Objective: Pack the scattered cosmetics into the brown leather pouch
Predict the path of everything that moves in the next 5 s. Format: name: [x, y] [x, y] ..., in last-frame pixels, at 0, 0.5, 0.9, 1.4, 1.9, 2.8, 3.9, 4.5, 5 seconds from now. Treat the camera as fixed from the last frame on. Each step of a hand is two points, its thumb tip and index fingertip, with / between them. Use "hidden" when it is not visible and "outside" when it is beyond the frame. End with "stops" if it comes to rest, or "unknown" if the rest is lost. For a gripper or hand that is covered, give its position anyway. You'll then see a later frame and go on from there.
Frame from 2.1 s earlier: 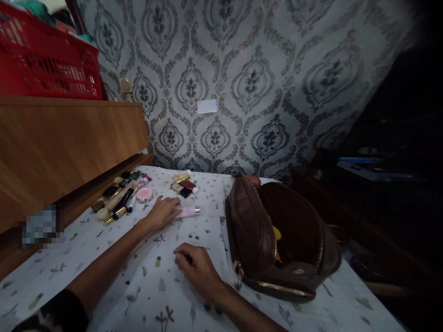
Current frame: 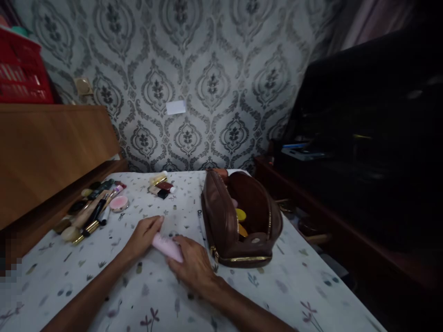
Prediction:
pale pink cosmetic tube: [167, 247] [169, 240] [166, 245] [169, 239] [193, 217] [288, 209] [232, 191] [230, 194] [232, 198]
left hand: [164, 217]/[157, 232] [158, 212]/[157, 222] [155, 216]/[151, 231] [149, 206]/[152, 209] [177, 190]/[176, 192] [221, 215]/[231, 206] [217, 217]/[227, 207] stops
right hand: [170, 258]/[170, 244] [175, 239]/[174, 239] [173, 262]/[173, 244] [183, 243]/[176, 239] [202, 234]/[202, 207] [314, 205]/[301, 199] [235, 183]/[230, 182] [233, 189]/[226, 184] [233, 191]/[230, 192]

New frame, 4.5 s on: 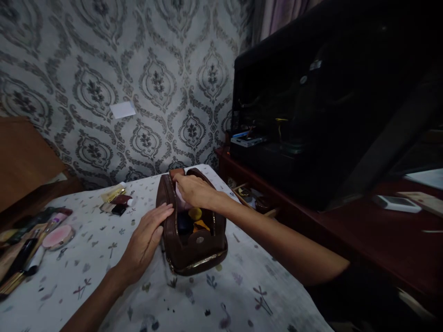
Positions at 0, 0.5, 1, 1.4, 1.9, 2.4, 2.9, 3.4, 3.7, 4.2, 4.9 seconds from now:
round pink compact: [57, 237] [57, 237] [57, 237] [57, 237] [57, 237] [63, 233] [68, 228] [95, 217] stops
left hand: [160, 227]/[172, 212] [162, 227]/[173, 211] [162, 229]/[173, 209] [155, 238]/[159, 212] [110, 237]/[112, 224] [78, 235]/[71, 225] [69, 231]/[74, 223] [65, 226]/[61, 220] [55, 229]/[60, 224] [86, 209]/[78, 206] [42, 223]/[38, 219]
right hand: [180, 189]/[175, 185] [180, 192]/[181, 193] [177, 187]/[179, 192] [175, 185]/[174, 190] [128, 255]/[118, 261] [125, 282]/[117, 297] [125, 283]/[118, 298] [126, 284]/[116, 299] [127, 285]/[117, 300] [134, 282]/[121, 295] [138, 283]/[123, 295]

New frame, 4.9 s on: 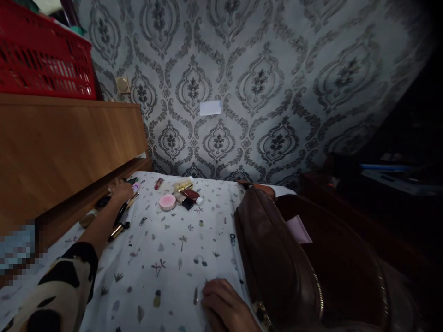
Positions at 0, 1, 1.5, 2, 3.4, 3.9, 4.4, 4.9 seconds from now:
dark green bottle: hidden hidden hidden [154, 187] [151, 194] [154, 192] [148, 208] [151, 228]
right hand: [213, 307]/[199, 312] [203, 316]/[201, 317] [202, 323]/[203, 318] [209, 313]/[207, 324] [209, 312]/[201, 324] [209, 313]/[200, 323] [208, 313]/[198, 322] [205, 315]/[196, 321]

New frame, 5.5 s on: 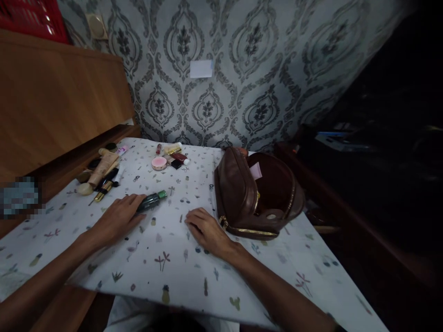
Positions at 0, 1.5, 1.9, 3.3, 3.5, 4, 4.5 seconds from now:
dark green bottle: [150, 201] [176, 206] [180, 197] [309, 177] [305, 180] [275, 166] [246, 156]
left hand: [144, 212]/[147, 200] [174, 196]/[178, 199] [189, 179]/[185, 181] [262, 169]/[261, 168] [256, 168]/[256, 169] [253, 168]/[255, 168] [251, 167]/[254, 168]
right hand: [188, 224]/[183, 226] [200, 202]/[199, 207] [193, 219]/[197, 198] [363, 177]/[351, 179] [347, 178]/[340, 180] [293, 156]/[293, 157] [255, 149]/[254, 149]

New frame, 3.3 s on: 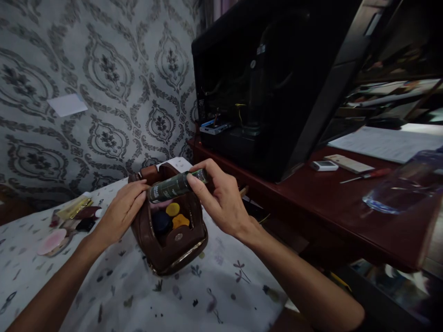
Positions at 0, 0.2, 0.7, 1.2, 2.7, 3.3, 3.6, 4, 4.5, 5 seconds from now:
dark green bottle: [176, 185] [180, 186] [163, 181] [145, 180] hidden [151, 180] stops
round pink compact: [53, 243] [53, 243] [53, 243] [53, 243] [53, 243] [62, 246] [67, 248] [61, 255] [79, 272] [91, 278]
left hand: [145, 195]/[153, 190] [142, 197]/[150, 193] [140, 197]/[149, 192] [138, 197]/[148, 193] [133, 207]/[137, 187] [68, 233]/[60, 225] [21, 247]/[33, 246] [23, 257]/[44, 249] [44, 257]/[66, 246] [56, 266]/[87, 248]
right hand: [189, 176]/[190, 178] [187, 179]/[190, 179] [157, 173]/[164, 170] [139, 175]/[143, 173] unknown

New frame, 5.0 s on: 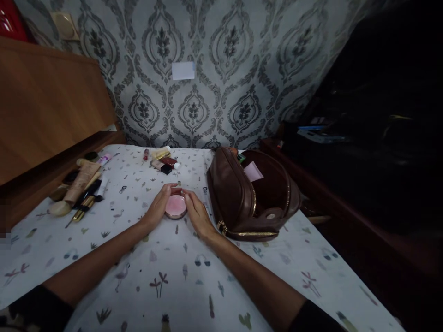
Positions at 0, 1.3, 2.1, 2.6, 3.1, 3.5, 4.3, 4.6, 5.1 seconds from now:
round pink compact: [176, 206] [180, 203] [178, 200] [180, 204] [185, 198] [181, 195] [181, 197] [180, 198] [187, 200]
left hand: [169, 184]/[177, 185] [189, 214]/[182, 186] [187, 214]/[179, 187] [188, 216]/[183, 189] [183, 204]/[187, 191] [177, 192]/[183, 185] [174, 188]/[181, 184] [171, 186]/[180, 183] [175, 191]/[180, 182]

